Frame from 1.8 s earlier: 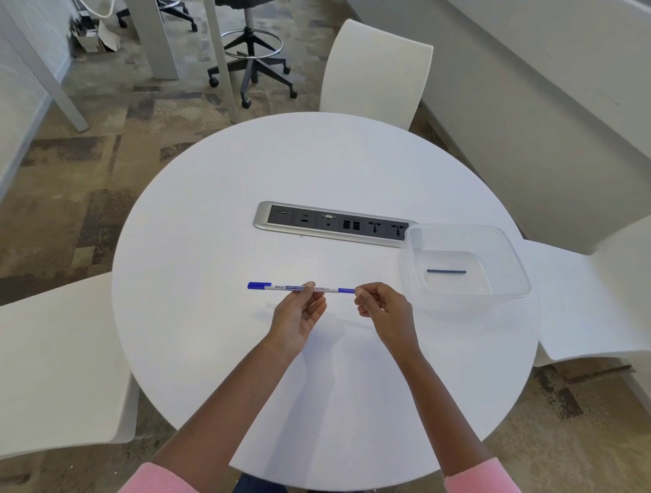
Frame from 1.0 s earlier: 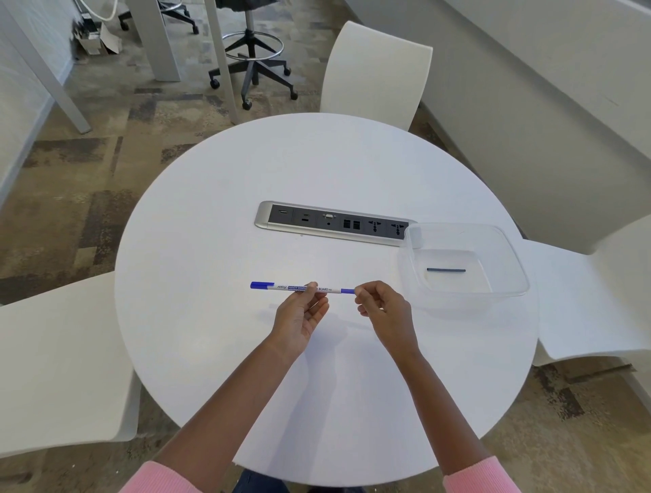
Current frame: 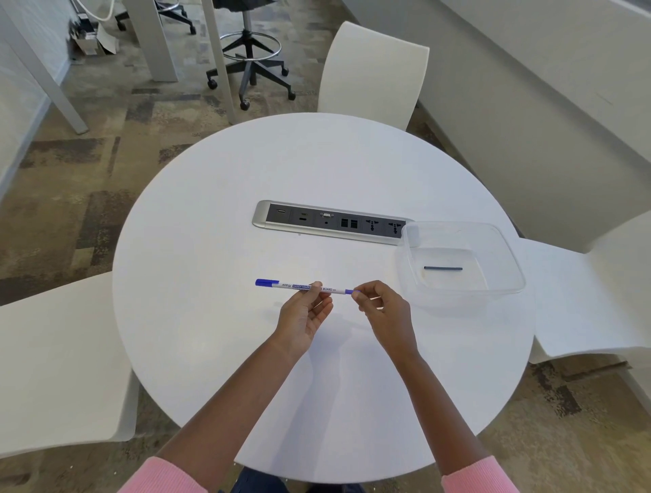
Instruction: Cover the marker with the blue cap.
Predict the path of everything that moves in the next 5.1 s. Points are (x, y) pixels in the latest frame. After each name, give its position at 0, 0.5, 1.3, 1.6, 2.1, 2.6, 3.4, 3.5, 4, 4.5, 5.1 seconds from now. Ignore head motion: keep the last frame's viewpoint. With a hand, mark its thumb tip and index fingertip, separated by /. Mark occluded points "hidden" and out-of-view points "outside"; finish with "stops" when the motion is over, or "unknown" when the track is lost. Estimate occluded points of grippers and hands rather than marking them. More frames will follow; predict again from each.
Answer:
left hand: (321, 284)/(324, 286) (322, 285)/(326, 287) (323, 283)/(327, 285) (322, 281)/(327, 282) (335, 285)/(340, 284) (335, 283)/(340, 284) (337, 284)/(341, 284) (338, 285)/(343, 285) (342, 285)/(345, 287) (341, 287)/(345, 290) (336, 286)/(341, 287)
right hand: (355, 292)/(353, 294) (356, 292)/(354, 293) (356, 294)/(350, 296) (355, 293)/(352, 291) (352, 290)/(348, 299) (345, 292)/(345, 298) (349, 291)/(349, 298) (352, 291)/(349, 302) (354, 288)/(347, 311) (354, 296)/(352, 304) (347, 298)/(346, 300)

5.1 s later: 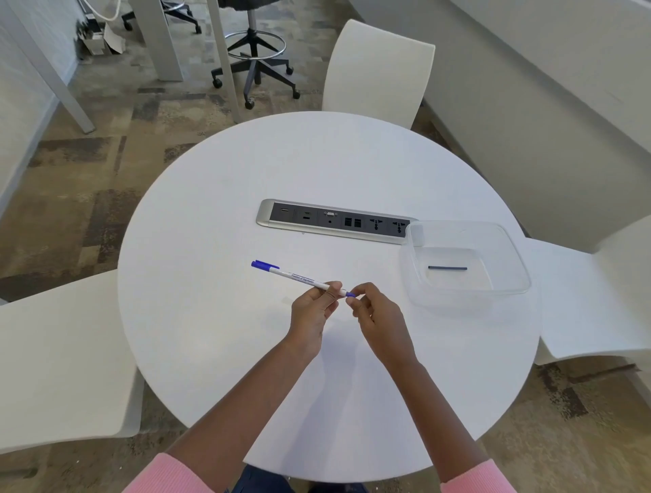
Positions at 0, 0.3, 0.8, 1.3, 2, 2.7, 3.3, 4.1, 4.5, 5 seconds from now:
white marker with blue top: (301, 278) (302, 281) (306, 274) (302, 282) (304, 276) (304, 279) (305, 273) (297, 263) (300, 262) (307, 255)
left hand: (339, 285)/(344, 286) (341, 289)/(345, 290) (345, 288)/(348, 292) (342, 289)/(345, 288) (344, 292)/(347, 294) (343, 287)/(346, 289) (347, 286)/(350, 295) (338, 270)/(341, 270) (341, 270)/(344, 273) (349, 274)/(350, 281)
right hand: (351, 297)/(350, 300) (353, 297)/(351, 305) (351, 300)/(349, 314) (354, 296)/(353, 298) (351, 303)/(346, 315) (353, 297)/(350, 302) (355, 298)/(358, 315) (347, 286)/(348, 284) (350, 281)/(355, 288) (348, 286)/(352, 303)

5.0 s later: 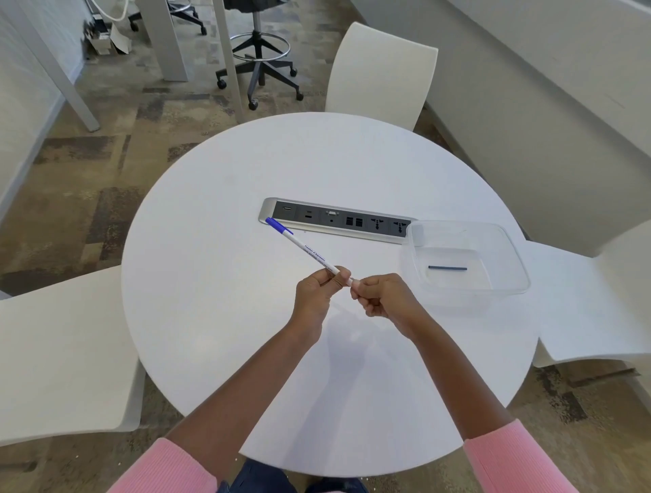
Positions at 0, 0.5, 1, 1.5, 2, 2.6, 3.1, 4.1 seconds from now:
white marker with blue top: (309, 251) (306, 260) (309, 258) (311, 254) (307, 265) (306, 263) (308, 272) (314, 267)
small blue end cap: (354, 285) (353, 279) (358, 279) (362, 276) (358, 278) (355, 288) (355, 296) (355, 306)
left hand: (350, 271)/(351, 277) (346, 268)/(348, 270) (351, 268)/(353, 269) (352, 262)/(355, 265) (347, 270)/(348, 268) (347, 275)/(349, 279) (346, 281)/(350, 283) (348, 287)/(352, 293)
right hand: (348, 283)/(353, 299) (358, 282)/(357, 280) (361, 279)/(360, 285) (370, 263)/(354, 283) (359, 277)/(361, 279) (352, 289)/(353, 305) (371, 288)/(357, 300) (352, 304)/(348, 314)

